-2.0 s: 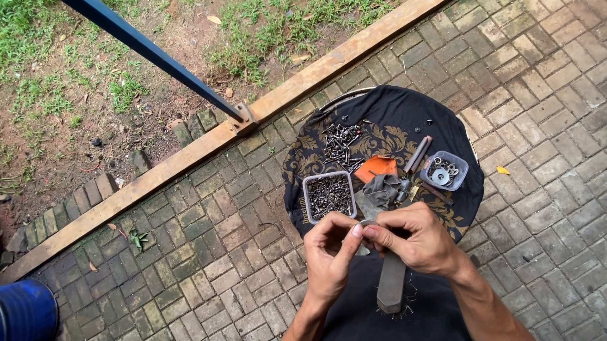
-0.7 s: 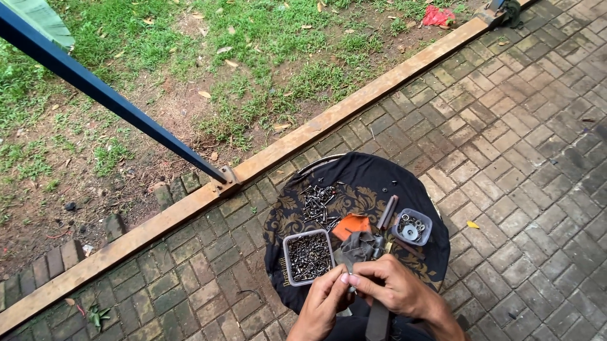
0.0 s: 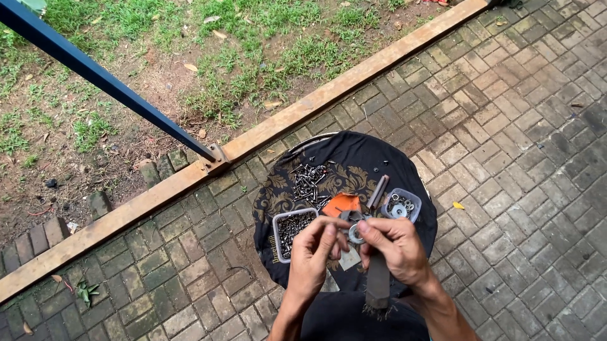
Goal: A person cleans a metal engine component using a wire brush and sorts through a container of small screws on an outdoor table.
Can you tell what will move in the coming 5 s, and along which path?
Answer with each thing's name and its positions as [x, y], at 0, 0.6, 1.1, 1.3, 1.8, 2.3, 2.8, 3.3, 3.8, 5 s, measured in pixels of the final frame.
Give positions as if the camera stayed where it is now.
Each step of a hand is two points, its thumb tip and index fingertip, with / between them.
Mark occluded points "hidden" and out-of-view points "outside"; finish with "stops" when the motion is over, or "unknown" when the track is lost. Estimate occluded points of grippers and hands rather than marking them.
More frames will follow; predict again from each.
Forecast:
wire brush with dark wooden handle: [378, 275] [374, 276] [364, 280] [362, 283] [368, 289] [372, 287] [393, 258] [380, 254] [379, 242] [350, 227]
flat metal washer: [357, 233] [350, 229] [346, 235] [345, 236] [346, 247] [348, 241] [348, 247] [341, 238] [349, 241] [339, 253]
left hand: [335, 227]/[350, 228] [342, 226]/[342, 248] [323, 227]/[341, 237] [338, 231]/[337, 247] [338, 227]/[334, 253] [349, 245]/[350, 246] [343, 246]/[353, 234] [331, 246]/[349, 233] [341, 247]/[352, 228] [337, 258]/[341, 262]
right hand: [360, 227]/[360, 251] [369, 226]/[358, 254] [352, 229]/[352, 250] [350, 235]/[355, 252] [353, 241]/[351, 258] [358, 240]/[362, 261] [381, 236]/[380, 236] [364, 221]/[362, 229] [361, 241]/[364, 236] [336, 238]/[343, 233]

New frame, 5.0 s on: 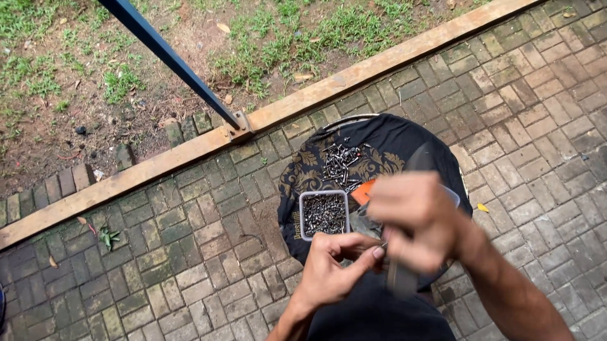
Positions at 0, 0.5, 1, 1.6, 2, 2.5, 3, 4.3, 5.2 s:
wire brush with dark wooden handle: [410, 223] [428, 223] [442, 251] [413, 267] [426, 235] [438, 305] [516, 239] [469, 293] [465, 286]
flat metal washer: [383, 246] [381, 238] [393, 255] [372, 253] [374, 272] [385, 264] [432, 278] [436, 254] [437, 250]
left hand: [382, 251]/[384, 255] [374, 237]/[379, 232] [388, 252]/[394, 250] [368, 251]/[374, 248] [365, 268]/[373, 262] [383, 261]/[392, 260] [426, 274]/[427, 273] [432, 255]/[433, 249] [419, 258]/[422, 257]
right hand: [392, 233]/[402, 228] [404, 223]/[423, 218] [421, 246]/[433, 245] [394, 260]/[409, 264] [408, 226]/[421, 225] [416, 309]/[438, 304] [499, 239]/[508, 235] [442, 261]/[442, 261] [444, 251]/[444, 257]

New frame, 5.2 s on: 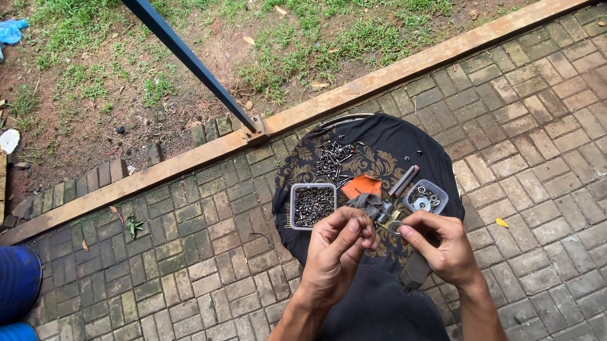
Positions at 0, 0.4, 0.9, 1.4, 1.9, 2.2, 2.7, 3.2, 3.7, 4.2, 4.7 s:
wire brush with dark wooden handle: [419, 263] [415, 261] [411, 267] [393, 271] [394, 266] [393, 262] [389, 269] [397, 266] [390, 277] [389, 268] [385, 279]
flat metal washer: [396, 228] [391, 228] [387, 236] [381, 239] [382, 235] [385, 237] [375, 230] [385, 237] [372, 238] [381, 239] [368, 237]
left hand: [359, 223]/[364, 223] [352, 227]/[359, 225] [374, 226]/[370, 223] [379, 233]/[374, 238] [389, 244]/[381, 236] [395, 245]/[389, 232] [374, 222]/[369, 236] [383, 237]/[384, 230] [375, 228]/[368, 238] [387, 246]/[384, 231] [366, 223]/[362, 241]
right hand: [401, 229]/[402, 236] [396, 228]/[398, 237] [392, 234]/[393, 240] [369, 255]/[387, 245] [380, 231]/[383, 244] [383, 228]/[402, 247] [370, 236]/[376, 246] [383, 229]/[396, 249] [367, 244]/[376, 249] [381, 229]/[388, 248] [368, 241]/[376, 254]

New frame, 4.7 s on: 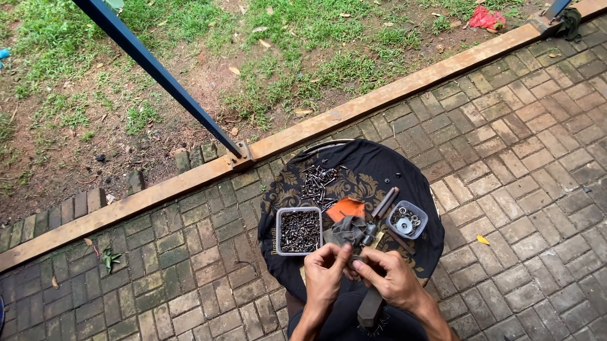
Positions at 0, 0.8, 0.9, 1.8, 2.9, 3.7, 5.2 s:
wire brush with dark wooden handle: [372, 302] [391, 285] [396, 293] [415, 253] [404, 240] [395, 251] [393, 272]
flat metal washer: [354, 260] [357, 249] [350, 248] [358, 258] [371, 277] [367, 274] [360, 260]
left hand: [351, 246]/[348, 264] [355, 248]/[357, 221] [351, 251]/[349, 222] [325, 251]/[360, 239] [368, 272]/[366, 254] [361, 267]/[361, 252] [353, 256]/[347, 237]
right hand: [354, 264]/[363, 278] [366, 258]/[378, 256] [375, 258]/[383, 265] [408, 231]/[411, 242] [381, 244]/[397, 254] [370, 260]/[388, 266] [366, 246]/[370, 257]

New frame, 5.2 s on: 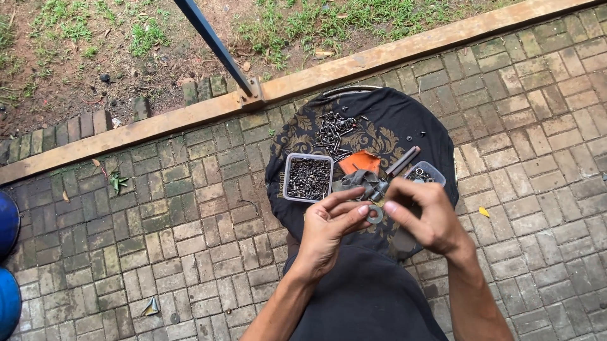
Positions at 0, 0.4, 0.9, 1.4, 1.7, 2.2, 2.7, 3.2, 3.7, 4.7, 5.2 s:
wire brush with dark wooden handle: [410, 231] [402, 241] [417, 204] [411, 211] [411, 222] [420, 198] [415, 208] [412, 215] [423, 196] [409, 219] [425, 190]
flat metal washer: [374, 214] [373, 218] [381, 227] [381, 224] [383, 230] [383, 228] [382, 229] [380, 218] [385, 224] [377, 224] [381, 219]
left hand: [368, 209]/[363, 190] [369, 209]/[372, 224] [375, 220]/[373, 232] [376, 215]/[373, 229] [380, 219]/[375, 239] [380, 219]/[376, 238] [381, 220]/[369, 239] [376, 208]/[375, 225] [383, 215]/[373, 232] [381, 214]/[366, 230] [375, 209]/[374, 229]
right hand: [386, 201]/[387, 212] [379, 213]/[384, 225] [391, 201]/[398, 210] [383, 215]/[395, 226] [385, 228]/[395, 239] [393, 197]/[404, 208] [388, 214]/[410, 222] [382, 222]/[399, 235] [396, 195]/[412, 202] [382, 228]/[403, 234] [397, 188]/[409, 200]

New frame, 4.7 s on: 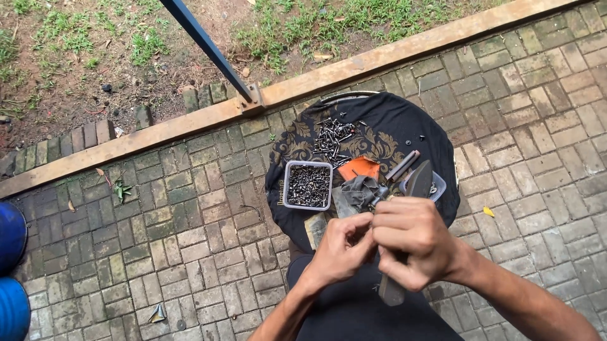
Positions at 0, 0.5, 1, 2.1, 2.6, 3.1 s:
wire brush with dark wooden handle: [406, 234] [421, 203] [410, 219] [381, 253] stops
flat metal washer: [376, 237] [379, 231] [381, 232] [365, 221] [363, 225] [357, 222]
left hand: [379, 226]/[364, 243] [373, 221]/[372, 241] [379, 219]/[378, 238] [359, 217]/[365, 231] [363, 217]/[362, 231] [351, 214]/[355, 231]
right hand: [379, 243]/[400, 249] [393, 201]/[406, 213] [381, 222]/[392, 237] [365, 218]/[368, 237] [363, 213]/[371, 238] [360, 223]/[363, 239]

